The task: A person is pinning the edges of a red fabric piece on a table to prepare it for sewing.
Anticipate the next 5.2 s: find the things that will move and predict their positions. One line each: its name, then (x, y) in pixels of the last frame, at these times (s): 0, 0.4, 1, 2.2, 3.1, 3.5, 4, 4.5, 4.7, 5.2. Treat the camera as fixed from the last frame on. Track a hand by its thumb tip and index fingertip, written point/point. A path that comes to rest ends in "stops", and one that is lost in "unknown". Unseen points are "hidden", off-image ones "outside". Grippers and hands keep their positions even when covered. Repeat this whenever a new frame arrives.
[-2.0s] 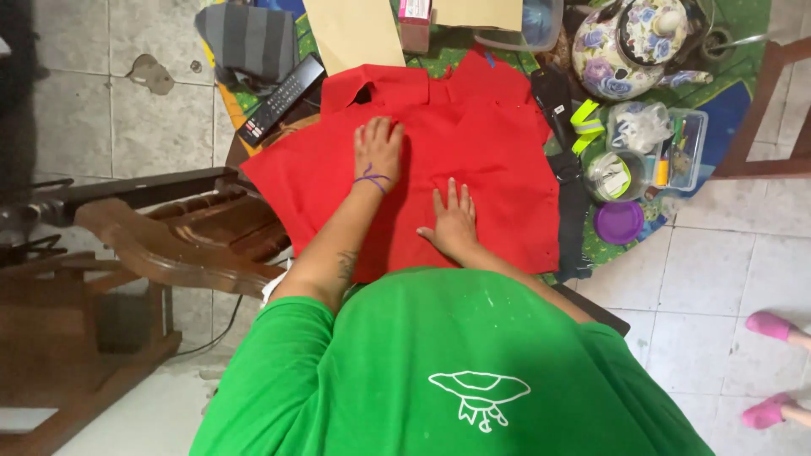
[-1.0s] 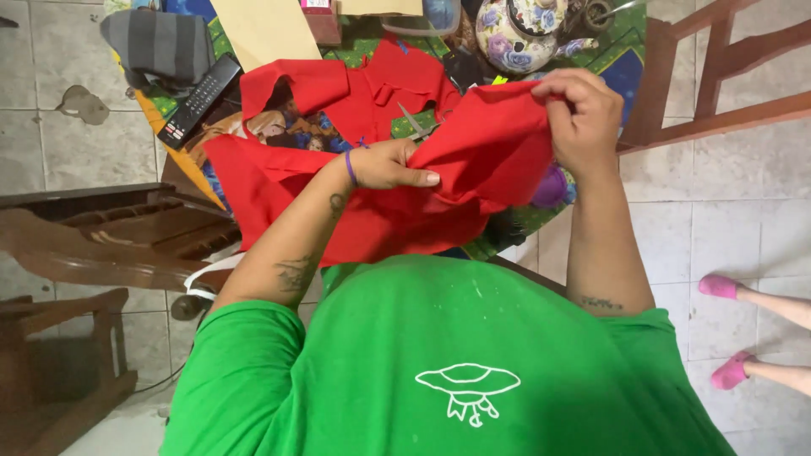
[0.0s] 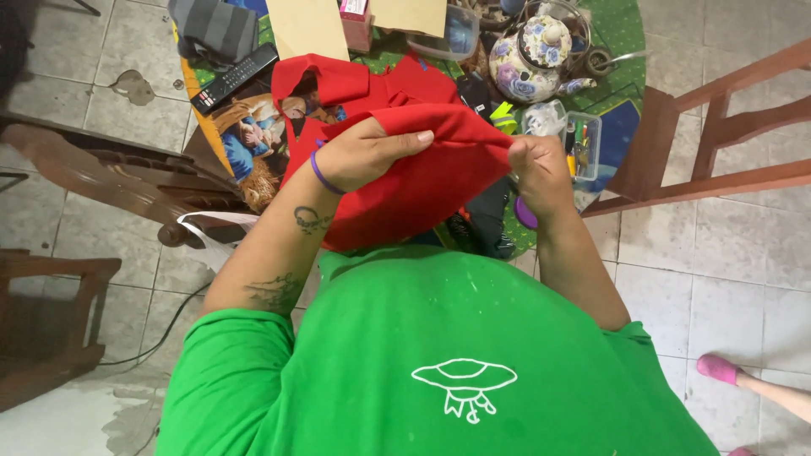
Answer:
large red fabric piece: (412, 171) (427, 162) (408, 163) (418, 160) (386, 115) (383, 87) (407, 53) (427, 81) (390, 83) (421, 155)
left hand: (425, 143)/(444, 124) (416, 176)/(414, 137) (411, 83)/(412, 105) (381, 87)/(392, 45) (331, 65)/(322, 6) (348, 58)/(349, 27) (358, 6)/outside (403, 75)/(444, 29) (419, 124)/(458, 80) (352, 116)/(347, 131)
right hand: (521, 146)/(508, 172) (527, 114)/(526, 123) (537, 46)/(543, 21) (438, 180)/(414, 162) (465, 126)/(464, 116) (519, 150)/(429, 117) (509, 53)/outside (484, 56)/(542, 16) (469, 82)/(458, 43) (505, 96)/(472, 84)

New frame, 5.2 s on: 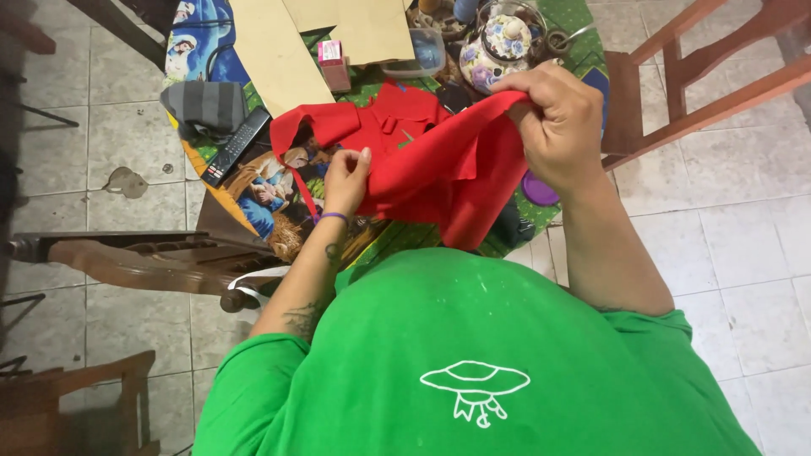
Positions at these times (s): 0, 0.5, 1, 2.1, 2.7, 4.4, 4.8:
large red fabric piece: (450, 165) (474, 169) (482, 162) (471, 173) (493, 166) (493, 98) (507, 142)
left hand: (367, 150)/(364, 164) (418, 246)/(416, 223) (447, 237)/(436, 240) (310, 137)/(310, 141) (380, 175)/(336, 101) (354, 26)/(356, 19) (387, 87)/(375, 94)
right hand: (525, 94)/(496, 91) (550, 94)/(521, 83) (558, 81)/(539, 73) (597, 148)/(595, 153) (578, 138)/(580, 139) (653, 16)/(694, 82) (609, 106)/(629, 106)

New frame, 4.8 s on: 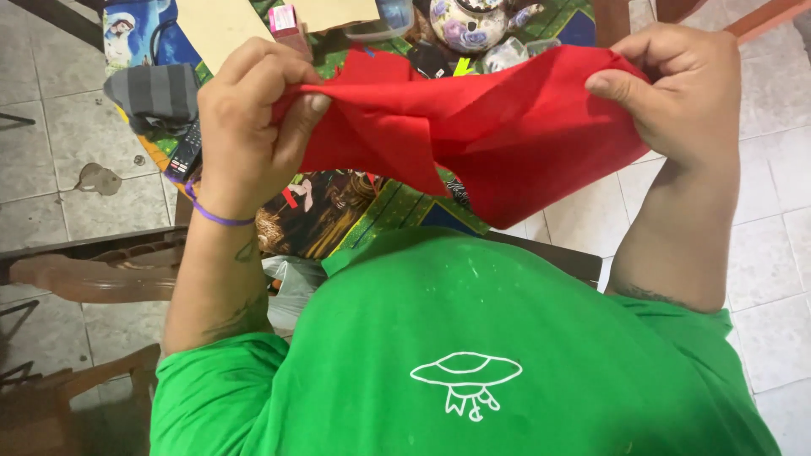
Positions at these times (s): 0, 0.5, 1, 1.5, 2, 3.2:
large red fabric piece: (469, 127) (414, 153) (416, 160) stops
left hand: (318, 82)/(309, 88) (321, 85)/(317, 88) (397, 250)/(397, 218) (394, 233)/(393, 226) (394, 201)/(391, 200) (403, 237)/(404, 220)
right hand: (582, 72)/(604, 69) (463, 77)/(467, 66) (424, 233)/(440, 218) (425, 236)/(430, 227) (419, 231)/(423, 229) (435, 220)/(437, 214)

